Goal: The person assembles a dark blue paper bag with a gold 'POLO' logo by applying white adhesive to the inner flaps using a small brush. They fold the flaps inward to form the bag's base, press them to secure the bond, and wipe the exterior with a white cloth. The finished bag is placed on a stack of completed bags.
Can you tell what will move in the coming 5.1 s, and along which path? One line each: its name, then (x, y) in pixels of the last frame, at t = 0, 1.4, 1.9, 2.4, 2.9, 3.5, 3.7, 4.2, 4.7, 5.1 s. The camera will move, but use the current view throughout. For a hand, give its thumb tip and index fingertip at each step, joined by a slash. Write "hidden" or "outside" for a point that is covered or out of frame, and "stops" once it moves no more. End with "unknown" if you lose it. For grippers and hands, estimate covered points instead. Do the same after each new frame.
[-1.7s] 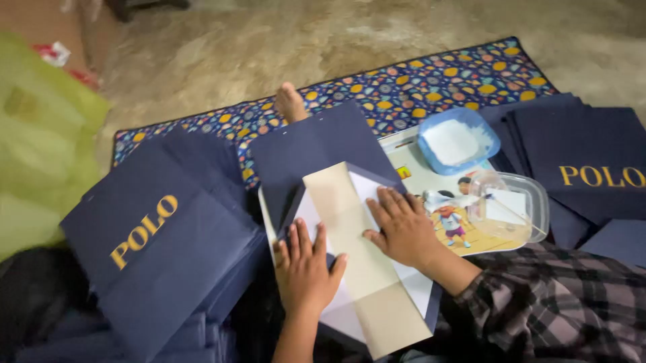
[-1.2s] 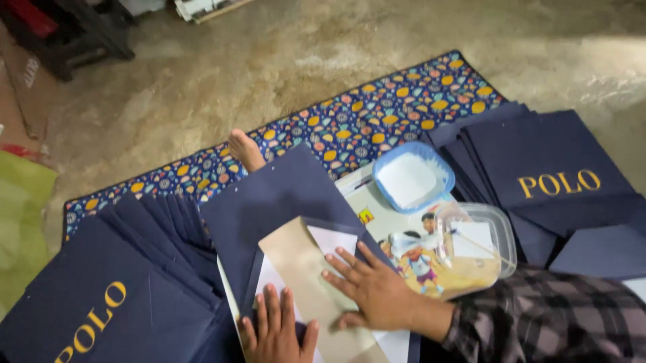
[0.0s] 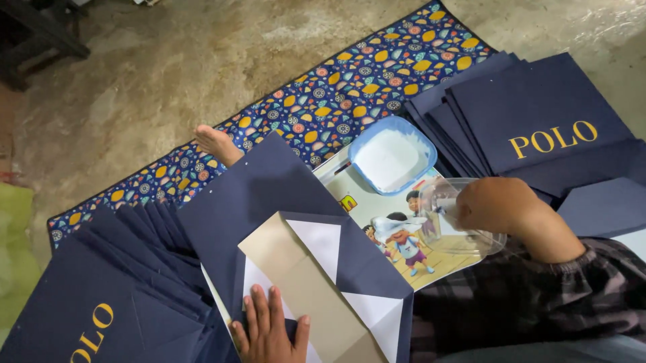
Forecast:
dark blue paper bag with open base flaps: (293, 264) (297, 261) (297, 261) (298, 262) (297, 261) (296, 261) (298, 261) (294, 267) (280, 274) (279, 274)
small glue brush: (448, 211) (403, 165) (400, 161) (397, 164) (394, 170) (405, 157) (391, 172) (339, 269) (274, 306) (293, 341)
left hand: (306, 317)/(271, 289) (308, 317)/(273, 287) (308, 316)/(274, 288) (308, 317)/(273, 289) (309, 318)/(274, 288) (309, 317)/(274, 289) (310, 316)/(276, 289) (303, 320)/(271, 290) (259, 339)/(232, 308) (258, 341)/(230, 309)
right hand: (467, 217)/(469, 224) (408, 166)/(402, 163) (412, 157)/(406, 150) (409, 159)/(403, 151) (403, 164)/(399, 158) (416, 152)/(407, 147) (408, 168)/(397, 163) (347, 266)/(343, 265) (290, 302)/(290, 295) (307, 338)/(312, 334)

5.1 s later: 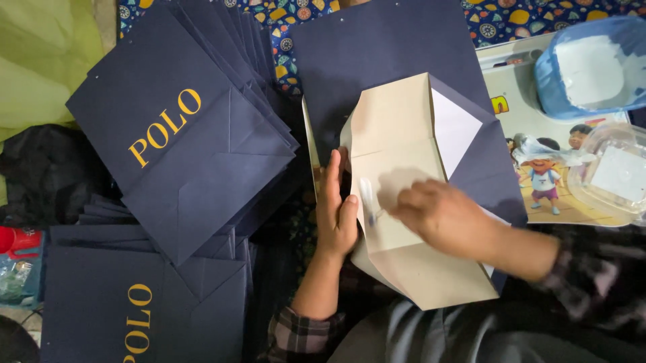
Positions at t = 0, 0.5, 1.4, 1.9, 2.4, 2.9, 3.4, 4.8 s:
small glue brush: (384, 212) (377, 167) (388, 225) (391, 204) (428, 167) (437, 205) (436, 195) (430, 165)
left hand: (351, 195)/(335, 152) (354, 194)/(338, 151) (357, 195)/(341, 150) (359, 197)/(342, 150) (362, 195)/(346, 151) (381, 194)/(363, 151) (388, 195)/(368, 152) (396, 196)/(376, 158)
right hand: (397, 215)/(400, 215) (384, 171)/(388, 171) (401, 227)/(409, 231) (406, 212)/(414, 212) (441, 175)/(437, 167) (448, 209)/(448, 206) (450, 205)/(446, 201) (441, 175)/(439, 171)

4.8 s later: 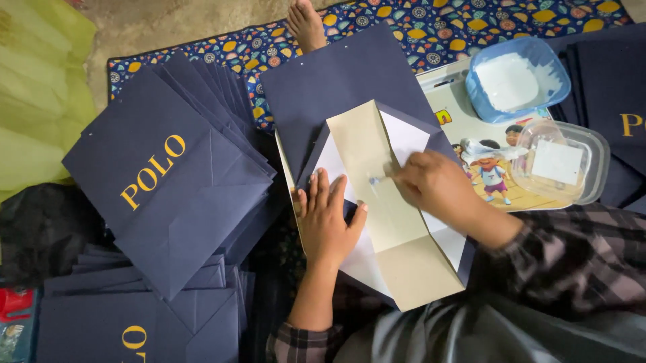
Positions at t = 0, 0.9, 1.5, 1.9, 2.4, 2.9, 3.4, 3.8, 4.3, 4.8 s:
small glue brush: (391, 177) (481, 186) (485, 180) (516, 78) (522, 74) (513, 95) (436, 184) (437, 157) (446, 191) (430, 163)
right hand: (401, 184)/(399, 181) (504, 190)/(500, 183) (503, 179)/(494, 181) (524, 73)/(529, 72) (538, 72)/(539, 75) (525, 91)/(526, 99) (449, 176)/(456, 174) (453, 147)/(456, 157) (455, 185)/(458, 192) (425, 132)/(432, 138)

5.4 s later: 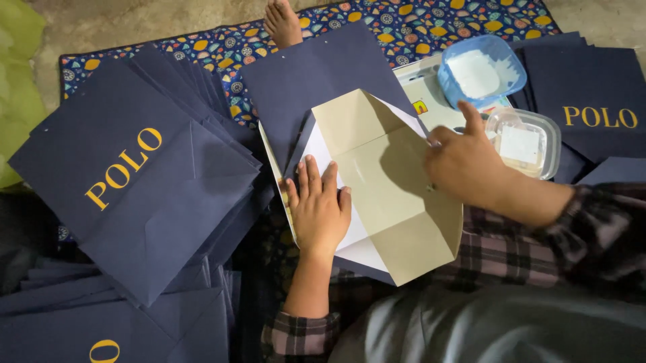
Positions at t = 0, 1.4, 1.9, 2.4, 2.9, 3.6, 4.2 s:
dark blue paper bag with open base flaps: (349, 151) (351, 150) (352, 152) (359, 164) (360, 160) stops
small glue brush: (433, 185) (379, 144) (373, 132) (445, 135) (456, 119) (409, 118) (379, 104)
left hand: (346, 190)/(331, 164) (352, 189)/(336, 160) (351, 191)/(336, 160) (347, 200)/(336, 164) (400, 176)/(387, 141) (403, 177)/(386, 140) (406, 180)/(387, 139)
right hand: (431, 155)/(433, 159) (392, 143)/(389, 134) (383, 129)/(380, 122) (465, 137)/(458, 130) (469, 122)/(467, 117) (416, 117)/(416, 114) (386, 102)/(389, 101)

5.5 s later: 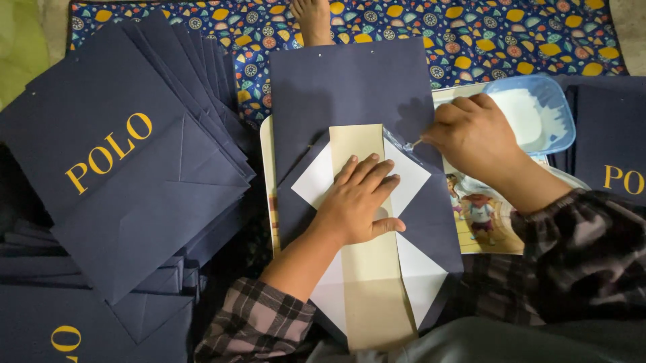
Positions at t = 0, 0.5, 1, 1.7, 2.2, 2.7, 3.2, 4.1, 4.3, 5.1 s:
small glue brush: (419, 141) (391, 120) (414, 141) (410, 132) (416, 142) (453, 168) (423, 146) (562, 109) (544, 121) (535, 132)
left hand: (406, 230)/(396, 177) (406, 229)/(396, 177) (405, 228)/(396, 177) (406, 226)/(397, 176) (407, 226)/(398, 177) (408, 224)/(397, 176) (409, 228)/(399, 178) (399, 209)/(406, 172) (386, 219)/(387, 184) (354, 243)/(340, 205)
right hand: (421, 137)/(435, 136) (389, 114)/(403, 117) (423, 138)/(428, 132) (420, 132)/(425, 125) (420, 141)/(429, 138) (458, 161)/(474, 160) (422, 143)/(434, 140) (584, 110)/(579, 108) (554, 117)/(555, 117) (554, 133)/(549, 138)

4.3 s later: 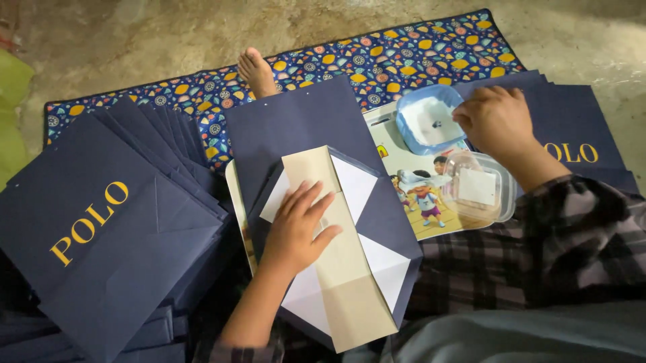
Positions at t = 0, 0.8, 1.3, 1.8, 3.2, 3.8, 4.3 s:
dark blue paper bag with open base flaps: (321, 207) (319, 212) (320, 216) (309, 214) stops
small glue brush: (451, 121) (445, 131) (306, 169) (276, 187) (265, 206) (284, 179) (297, 158)
left hand: (339, 227)/(333, 197) (320, 255)/(300, 224) (321, 256)/(297, 223) stops
right hand: (456, 116)/(458, 116) (458, 128)/(458, 133) (310, 168)/(311, 164) (282, 184)/(284, 184) (271, 203)/(274, 203) (293, 177)/(293, 175) (305, 154)/(307, 153)

